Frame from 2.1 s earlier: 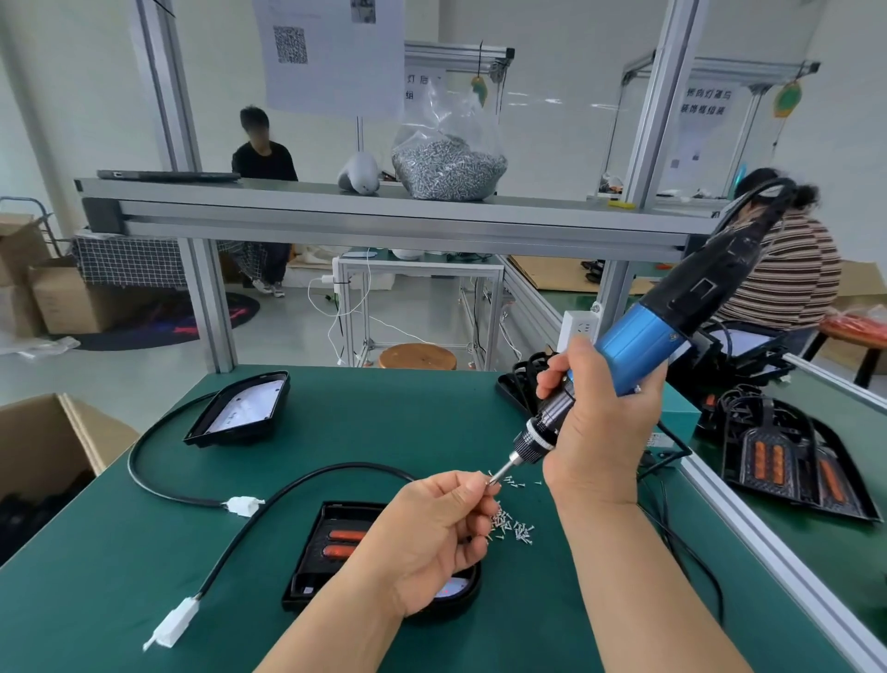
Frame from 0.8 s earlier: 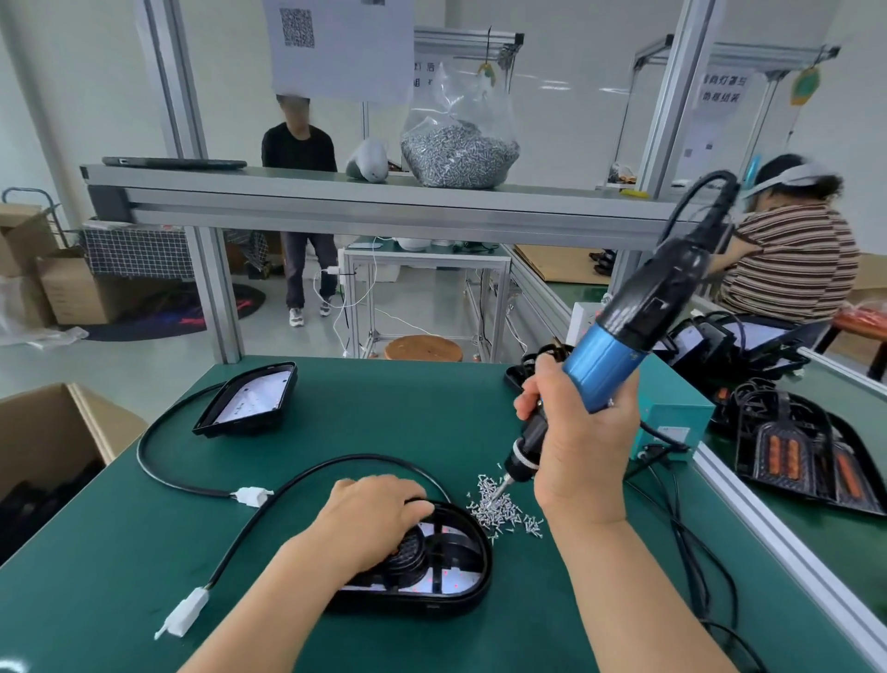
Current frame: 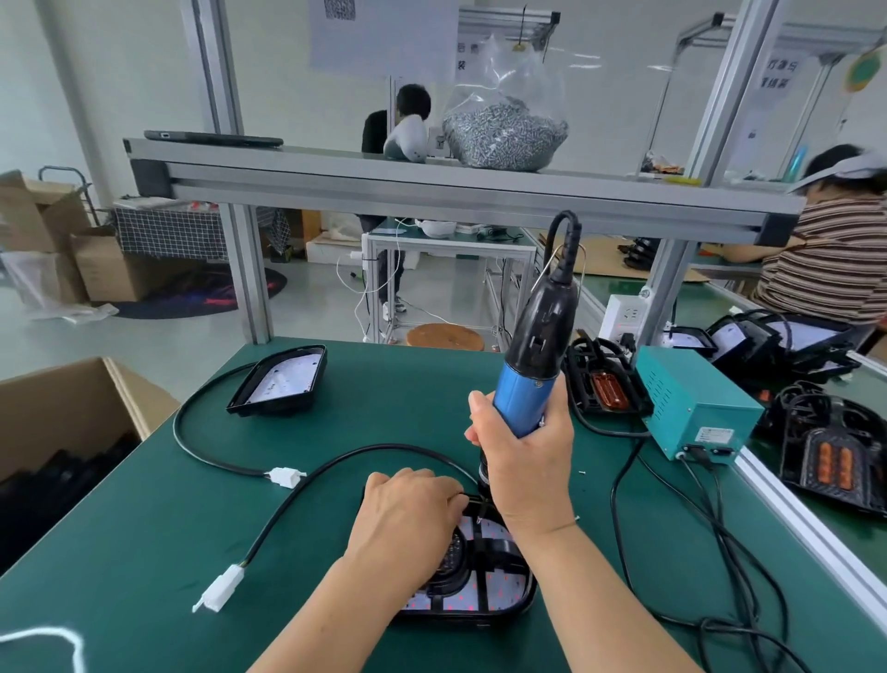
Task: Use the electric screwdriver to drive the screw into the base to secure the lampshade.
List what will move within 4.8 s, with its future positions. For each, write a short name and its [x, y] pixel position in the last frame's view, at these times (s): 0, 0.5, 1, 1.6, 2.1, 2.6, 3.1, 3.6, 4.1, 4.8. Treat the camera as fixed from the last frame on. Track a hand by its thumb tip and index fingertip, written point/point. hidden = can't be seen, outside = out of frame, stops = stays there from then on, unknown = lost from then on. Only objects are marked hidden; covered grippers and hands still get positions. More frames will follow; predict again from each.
blue and black electric screwdriver: [528, 382] [504, 388] [496, 391] [520, 392] [689, 385] [707, 398] [731, 395] [744, 391] [770, 365] [743, 361]
black lamp with orange strips and cable: [455, 566] [453, 568] [452, 566] [451, 565] [416, 539] stops
left hand: [457, 483]/[445, 505] [454, 481]/[445, 507] [453, 482]/[440, 514] [456, 482]/[444, 509] [530, 502]/[532, 502] [539, 507]/[541, 503] [539, 523]/[533, 506] [561, 490]/[560, 500] [545, 483]/[548, 500] [533, 489]/[538, 506]
right hand: [472, 397]/[500, 377] [453, 404]/[479, 382] [446, 409]/[472, 399] [467, 408]/[502, 374] [626, 382]/[659, 365] [642, 395]/[670, 383] [661, 389]/[697, 377] [673, 375]/[718, 367] [694, 346]/[735, 326] [663, 349]/[698, 336]

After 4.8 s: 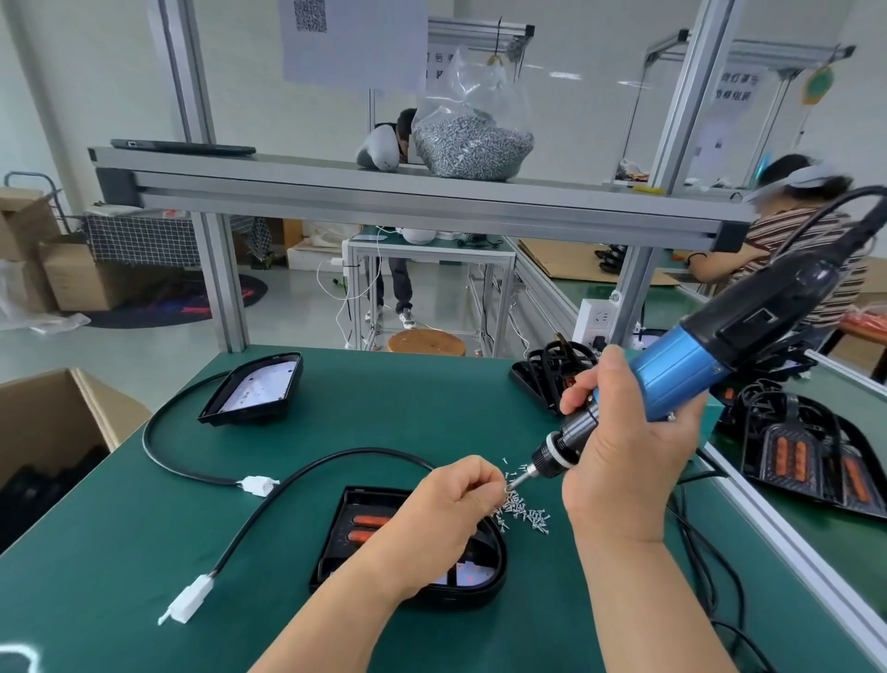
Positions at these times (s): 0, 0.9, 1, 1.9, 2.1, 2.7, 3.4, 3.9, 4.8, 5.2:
blue and black electric screwdriver: [686, 361] [489, 411] [482, 414] [437, 425] [430, 438] [571, 385] [632, 391] [652, 387] [646, 340] [636, 340]
black lamp with orange strips and cable: [381, 538] [414, 554] [414, 556] [405, 566] [402, 570] [417, 560] [450, 575] stops
left hand: [500, 489]/[504, 505] [435, 499]/[437, 490] [435, 499]/[436, 496] [416, 500]/[419, 504] [410, 501]/[417, 508] [438, 498]/[438, 496] [505, 508]/[486, 493] [504, 476]/[507, 485] [487, 476]/[492, 490] [484, 475]/[489, 488]
right hand: [612, 350]/[648, 338] [429, 437]/[458, 427] [424, 440]/[451, 428] [383, 462]/[407, 431] [379, 473]/[402, 442] [507, 397]/[531, 388] [570, 392]/[597, 392] [591, 380]/[620, 376] [579, 329]/[616, 313] [570, 332]/[607, 313]

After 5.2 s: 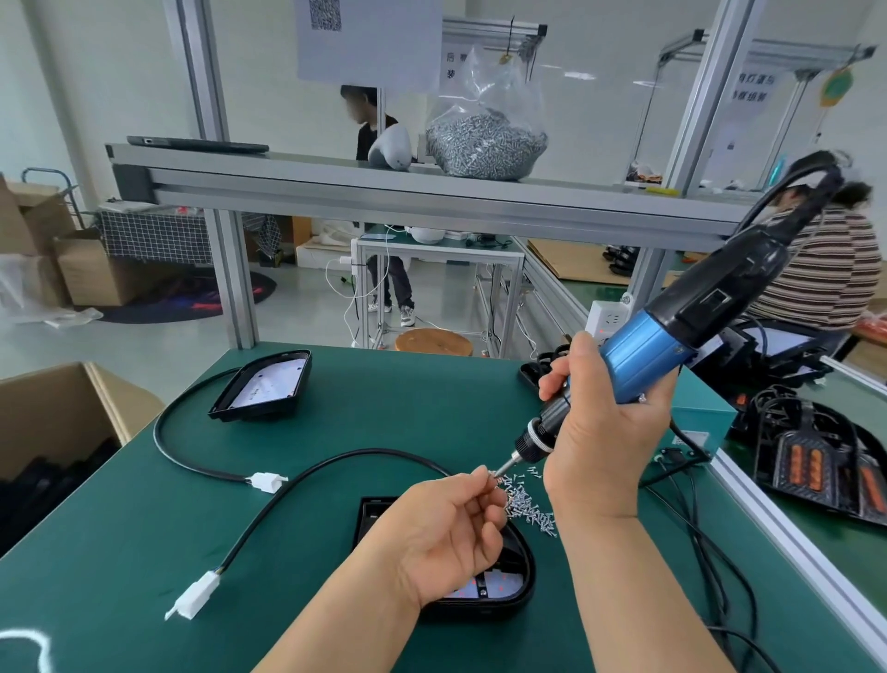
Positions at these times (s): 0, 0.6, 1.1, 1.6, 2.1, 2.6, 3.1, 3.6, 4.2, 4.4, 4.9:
blue and black electric screwdriver: [651, 344] [635, 338] [632, 337] [629, 333] [622, 335] [618, 337] [613, 341] [589, 348] [471, 353] [450, 359] [443, 365]
black lamp with orange strips and cable: [463, 583] [463, 583] [463, 583] [463, 583] [463, 583] [463, 583] [463, 583] [463, 583] [412, 556] [414, 561] [418, 565]
small silver screw: [493, 476] [487, 476] [482, 474] [482, 473] [482, 475] [482, 470] [479, 474] [475, 476] [395, 497] [380, 500] [377, 507]
left hand: [494, 477]/[498, 490] [486, 477]/[491, 488] [485, 476]/[489, 489] [477, 476]/[483, 486] [482, 472]/[488, 476] [485, 466]/[489, 480] [487, 475]/[491, 488] [481, 474]/[485, 492] [363, 479]/[380, 493] [363, 487]/[377, 509] [368, 484]/[387, 495]
right hand: [585, 334]/[621, 316] [571, 332]/[608, 312] [569, 332]/[603, 314] [562, 327]/[596, 310] [554, 330]/[584, 322] [555, 328]/[586, 316] [548, 332]/[582, 322] [524, 341]/[553, 338] [411, 364]/[437, 358] [393, 371]/[417, 362] [385, 380]/[409, 371]

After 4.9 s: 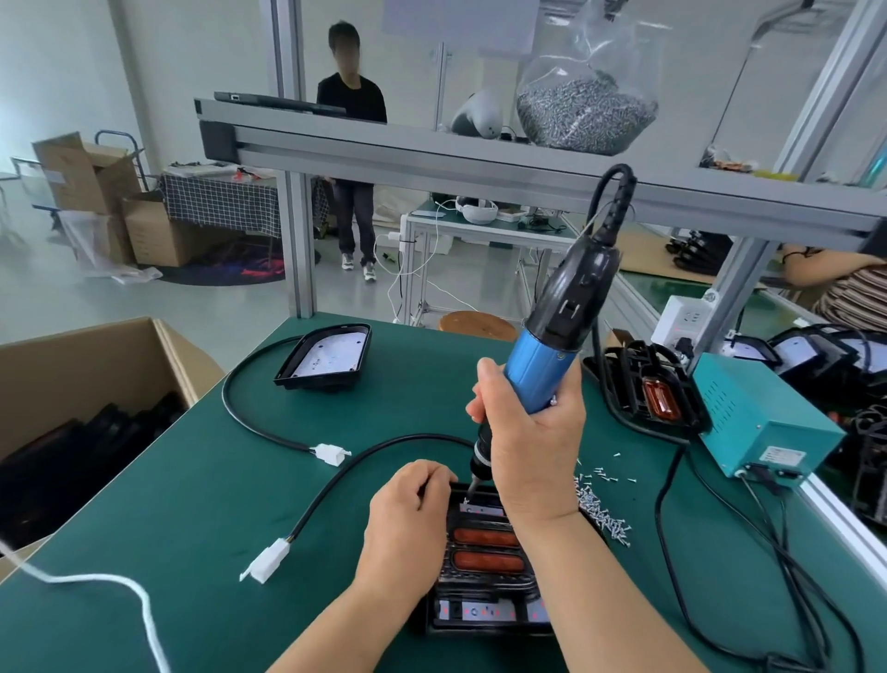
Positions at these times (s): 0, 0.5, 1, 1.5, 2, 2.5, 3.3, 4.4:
blue and black electric screwdriver: [546, 355] [507, 362] [487, 374] [506, 375] [728, 384] [741, 397] [792, 357] [759, 355]
black lamp with orange strips and cable: [492, 562] [487, 561] [483, 562] [487, 559] [515, 565] stops
left hand: [438, 469]/[458, 484] [438, 471]/[458, 490] [433, 480]/[429, 510] [437, 476]/[446, 505] [530, 451]/[519, 454] [525, 467]/[520, 469] [530, 494]/[557, 496] [524, 485]/[548, 487]
right hand: [481, 365]/[505, 357] [448, 375]/[475, 357] [428, 388]/[456, 374] [446, 392]/[478, 366] [663, 378]/[694, 362] [675, 389]/[700, 380] [710, 335]/[726, 326] [673, 337]/[703, 326]

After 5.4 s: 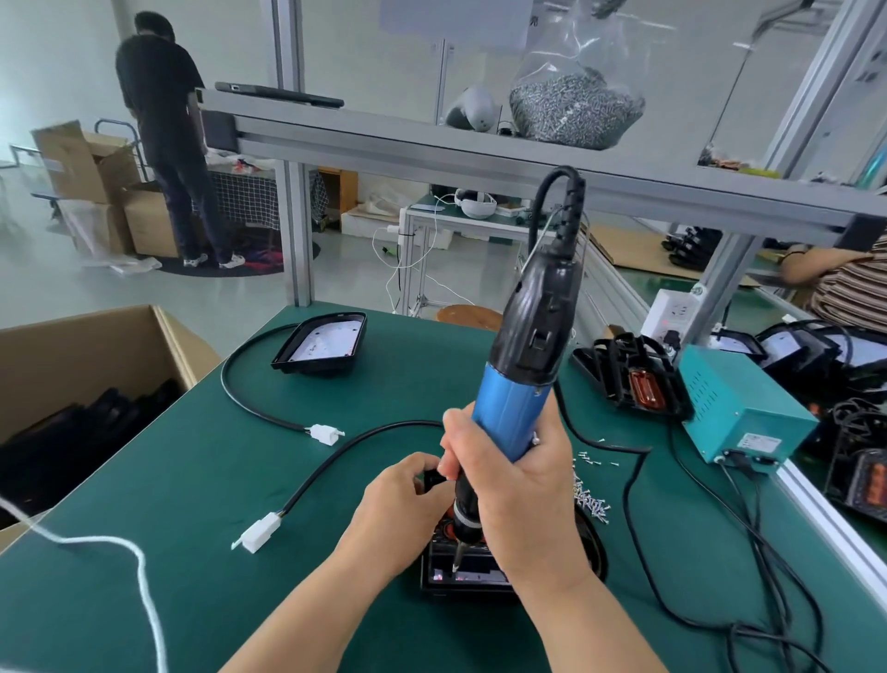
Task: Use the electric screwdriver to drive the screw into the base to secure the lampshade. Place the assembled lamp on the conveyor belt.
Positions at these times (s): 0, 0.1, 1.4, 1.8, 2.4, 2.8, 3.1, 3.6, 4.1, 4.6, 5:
blue and black electric screwdriver: [516, 389] [503, 398] [501, 407] [682, 416] [700, 520] [701, 527] [796, 535] stops
black lamp with orange strips and cable: [482, 558] [479, 558] [473, 563] [499, 538] [494, 543] [505, 511] [527, 420] [569, 471] [627, 473] [573, 462] [558, 456]
left hand: [442, 484]/[455, 481] [437, 486]/[454, 487] [440, 481]/[450, 484] [440, 472]/[451, 469] [446, 472]/[458, 471] [448, 451]/[460, 455] [458, 417]/[471, 424] [450, 439]/[514, 514] [284, 325]/[303, 329] [413, 361]/[386, 390] [351, 352]/[377, 352]
right hand: [446, 424]/[463, 420] [441, 430]/[457, 426] [435, 440]/[459, 404] [665, 391]/[660, 374] [670, 509]/[703, 473] [662, 512]/[713, 484] [590, 497]/[579, 421] [620, 456]/[568, 431] [673, 465]/[646, 454] [607, 433]/[587, 448] [579, 438]/[549, 443]

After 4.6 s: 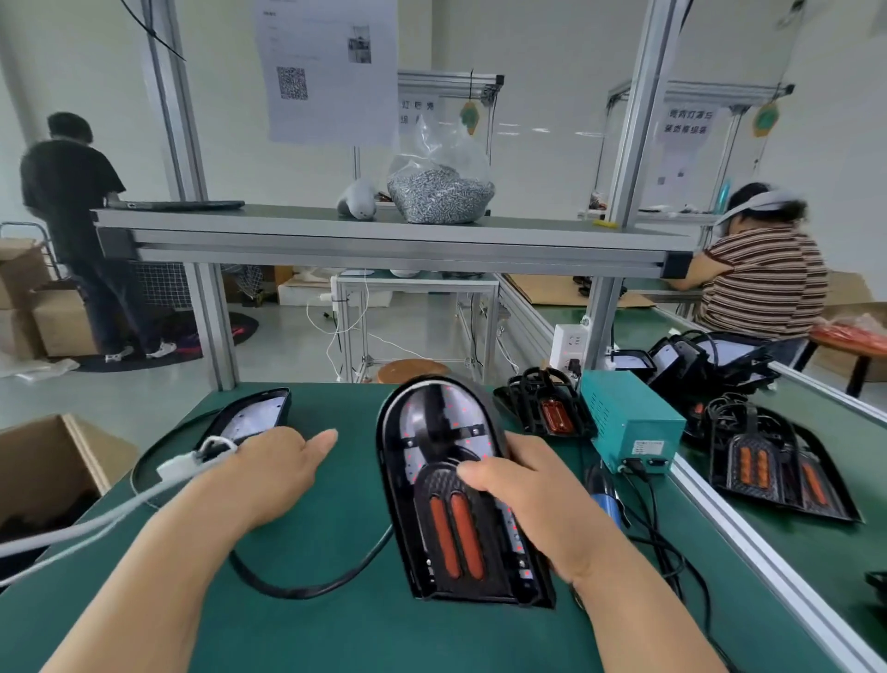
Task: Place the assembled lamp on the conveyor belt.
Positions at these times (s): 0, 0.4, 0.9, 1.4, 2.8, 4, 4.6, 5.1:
black lamp with orange strips and cable: [455, 497] [443, 495] [479, 453] [507, 447] [590, 394] outside outside outside
left hand: [318, 430]/[298, 461] [253, 433]/[280, 428] [285, 433]/[295, 405] [384, 380]/[368, 398] [540, 384]/[549, 372] outside outside outside
right hand: [459, 467]/[462, 482] [447, 474]/[433, 484] [495, 431]/[473, 427] [530, 436]/[499, 419] [621, 366]/[601, 379] outside outside outside

